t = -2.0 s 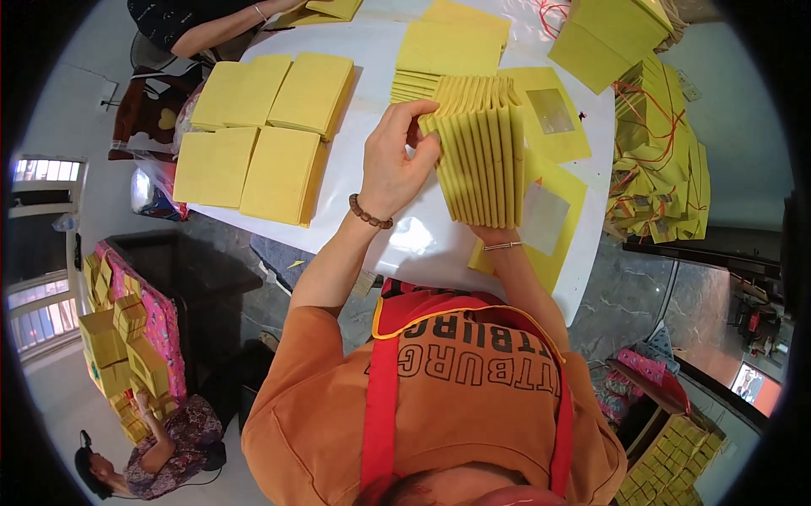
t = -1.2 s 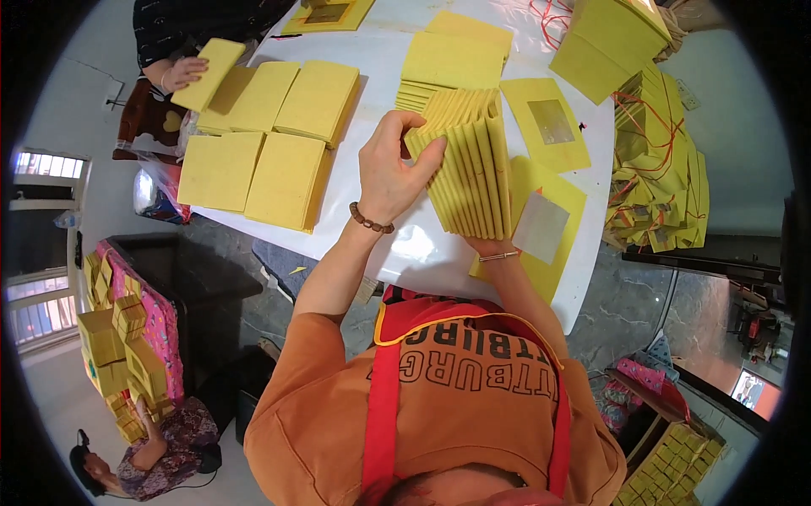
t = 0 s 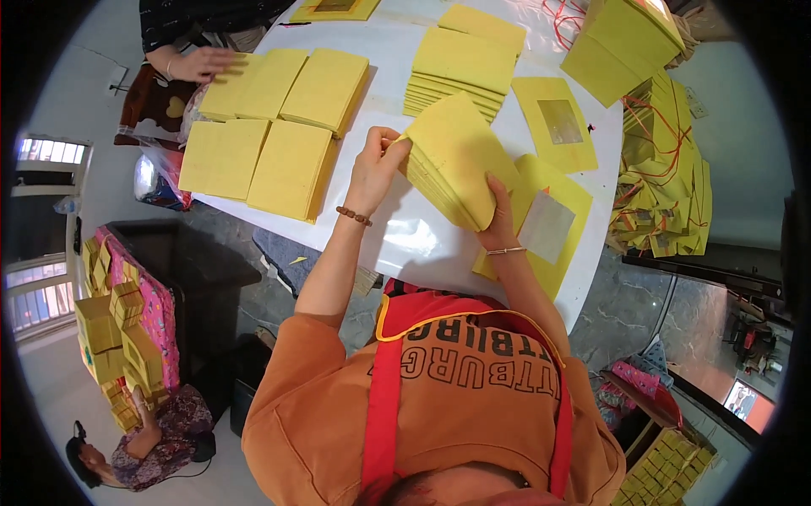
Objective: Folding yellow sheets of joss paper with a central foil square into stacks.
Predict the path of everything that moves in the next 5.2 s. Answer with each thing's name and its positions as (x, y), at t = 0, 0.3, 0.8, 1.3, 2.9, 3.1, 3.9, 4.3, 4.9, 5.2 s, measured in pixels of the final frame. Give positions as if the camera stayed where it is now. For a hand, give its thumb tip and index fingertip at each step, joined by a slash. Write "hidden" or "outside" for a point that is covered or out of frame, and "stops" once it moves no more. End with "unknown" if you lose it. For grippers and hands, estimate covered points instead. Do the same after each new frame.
thick stack of folded yellow joss paper: (459, 159) (446, 164) (432, 145) (428, 154) (421, 150) (425, 150) (418, 151) (416, 151) (412, 149) (409, 150)
thick stack of folded yellow joss paper: (461, 70) (461, 70) (461, 70) (461, 70) (484, 82) (488, 84) (484, 94) (494, 100) (492, 93) (487, 93)
left hand: (409, 142)/(398, 140) (401, 145)/(390, 148) (390, 148)/(384, 150) (382, 128)/(371, 122) (447, 92)/(454, 80) (450, 106)/(459, 81) (451, 90)/(465, 76) (438, 85)/(478, 92) (445, 107)/(465, 92) (441, 98)/(463, 88)
right hand: (493, 175)/(474, 166) (482, 175)/(463, 169) (460, 143)/(459, 144) (453, 158)/(458, 155) (445, 151)/(458, 144) (447, 151)/(458, 143) (438, 148)/(471, 136) (435, 152)/(473, 131) (428, 147)/(463, 123) (427, 150)/(454, 140)

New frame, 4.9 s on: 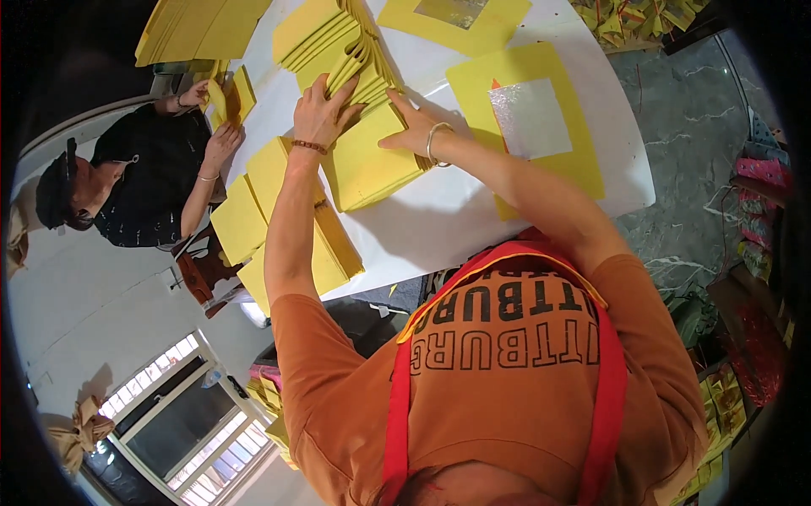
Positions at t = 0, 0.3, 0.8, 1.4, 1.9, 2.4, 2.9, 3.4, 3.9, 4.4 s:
thick stack of folded yellow joss paper: (374, 157) (374, 159) (372, 158) (373, 157) (377, 157) (379, 157) (378, 147) (378, 137) (375, 135) (369, 135)
left hand: (358, 104)/(354, 79) (349, 101)/(350, 78) (346, 103)/(347, 81) (358, 115)/(364, 79) (354, 104)/(360, 81) (358, 105)/(366, 80) (333, 134)/(296, 118) (349, 160)/(342, 153) (335, 162)/(323, 159) (514, 212)/(515, 189)
right hand: (380, 146)/(390, 93) (383, 148)/(401, 111) (381, 148)/(397, 89) (387, 145)/(401, 111) (384, 148)/(399, 89) (384, 147)/(401, 108) (389, 133)/(396, 105) (387, 118)/(397, 100) (415, 95)/(418, 74) (555, 149)/(548, 136)

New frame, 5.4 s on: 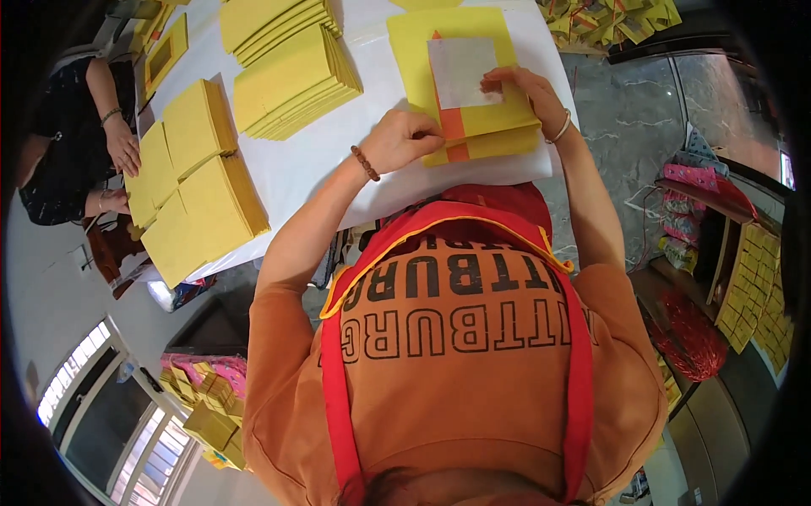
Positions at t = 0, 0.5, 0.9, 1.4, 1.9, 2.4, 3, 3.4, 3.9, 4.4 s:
yellow joss sheet with foil square and orange stripe: (461, 78) (460, 81) (459, 80) (459, 84) (462, 79) (464, 112) (458, 90) (454, 91) (453, 89) (447, 88)
left hand: (437, 142)/(437, 140) (422, 113)/(429, 119) (423, 118)/(429, 123) (422, 124)/(432, 129) (396, 131)/(417, 94) (419, 159)/(441, 142) (415, 102)/(413, 97) (412, 88)/(406, 99) (404, 92)/(395, 93) (480, 97)/(489, 73)
right hand: (511, 71)/(488, 77) (514, 78)/(494, 71) (502, 102)/(494, 63) (501, 97)/(492, 68) (505, 99)/(495, 91) (509, 145)/(506, 133) (499, 94)/(505, 88) (495, 90)/(508, 73) stops

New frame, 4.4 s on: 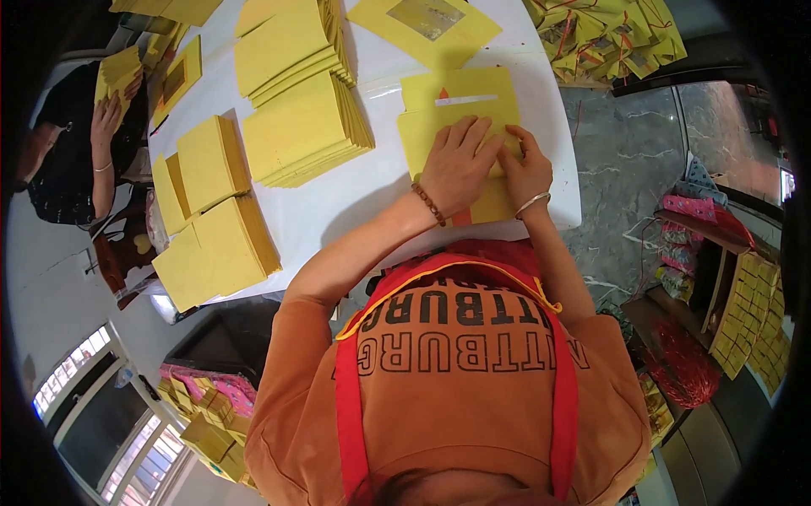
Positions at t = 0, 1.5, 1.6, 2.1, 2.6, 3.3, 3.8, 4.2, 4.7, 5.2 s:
yellow joss sheet with foil square and orange stripe: (456, 144) (467, 137) (466, 136) (398, 113) (300, 116) (301, 118) hidden hidden hidden hidden
left hand: (487, 159)/(498, 136) (474, 182)/(476, 142) (471, 181)/(476, 143) (363, 147)/(375, 108) (294, 146)/(300, 115) (312, 151)/(312, 123) (315, 158)/(322, 137) (303, 154)/(316, 134) (314, 165)/(318, 138) (299, 152)/(313, 133)
right hand: (498, 144)/(509, 128) (478, 159)/(477, 117) (491, 150)/(490, 109) (553, 117)/(549, 97) (366, 123)/(362, 107) (377, 147)/(374, 129) (367, 166)/(362, 139) (354, 189)/(363, 141) (349, 183)/(358, 136) (349, 184)/(368, 140)

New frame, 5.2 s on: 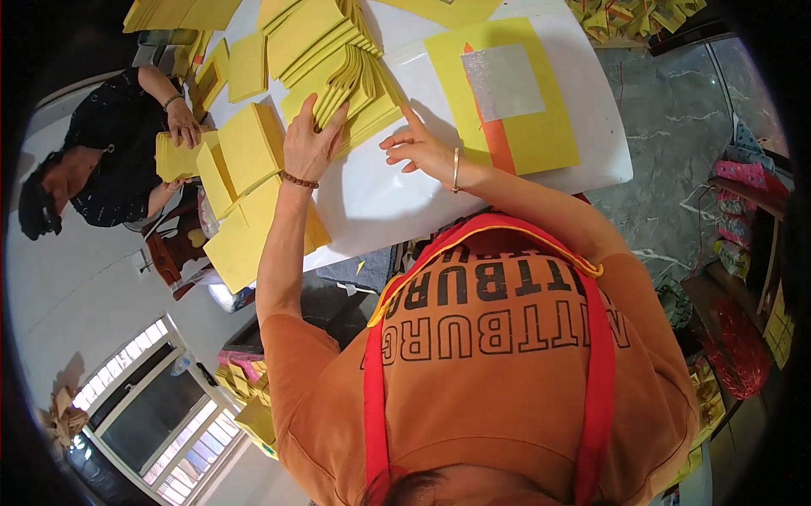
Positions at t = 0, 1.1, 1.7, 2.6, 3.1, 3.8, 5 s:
small stack of folded yellow joss paper: hidden hidden hidden hidden hidden (369, 186) (383, 171)
left hand: (337, 126)/(346, 105) (344, 132)/(344, 108) (340, 130)/(340, 106) (351, 136)/(355, 113) (346, 128)/(337, 100) (373, 221)/(363, 194) (358, 141)/(297, 118)
right hand: (388, 150)/(404, 108) (372, 166)/(381, 104) (382, 160)/(403, 113) (384, 142)/(395, 104) (400, 130)/(413, 94) (398, 121)/(381, 98) (362, 89)/(374, 69)

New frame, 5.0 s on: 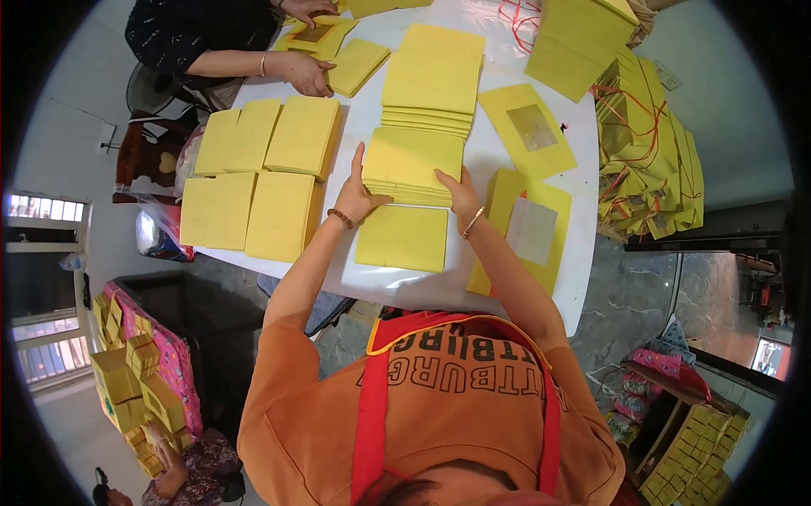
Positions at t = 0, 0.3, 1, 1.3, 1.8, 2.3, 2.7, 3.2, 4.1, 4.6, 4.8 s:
thick stack of folded yellow joss paper: (413, 164) (416, 149) (426, 107) (431, 93) stops
small stack of folded yellow joss paper: (402, 238) (402, 238) (402, 238) (402, 238) (402, 238) (403, 233) (404, 237) (416, 170) (424, 153) (430, 153) (409, 152)
thick stack of folded yellow joss paper: (430, 90) (433, 79) (440, 50) (444, 38) (446, 45) stops
thick stack of folded yellow joss paper: (444, 40) (443, 37) (445, 16) (450, 8) (452, 10) (452, 10) (452, 10) (452, 10) (452, 10) (452, 10) hidden
left hand: (391, 200)/(360, 145) (393, 185)/(364, 131) (404, 141)/(376, 94) (411, 126)/(382, 81) (406, 126)/(372, 87) (375, 263)/(363, 229) (368, 256)/(349, 226) (371, 186)/(363, 170) (380, 163)/(382, 153) (384, 159)/(385, 150) (361, 162)/(346, 154)
right hand: (436, 167)/(445, 156) (438, 154)/(446, 142) (447, 114)/(449, 109) (452, 99)/(455, 94) (471, 89)/(486, 101) (450, 215)/(467, 210) (432, 243)/(448, 212) (445, 174)/(456, 156) (445, 165)/(454, 157) (470, 161)/(479, 135) (543, 198)/(544, 174)

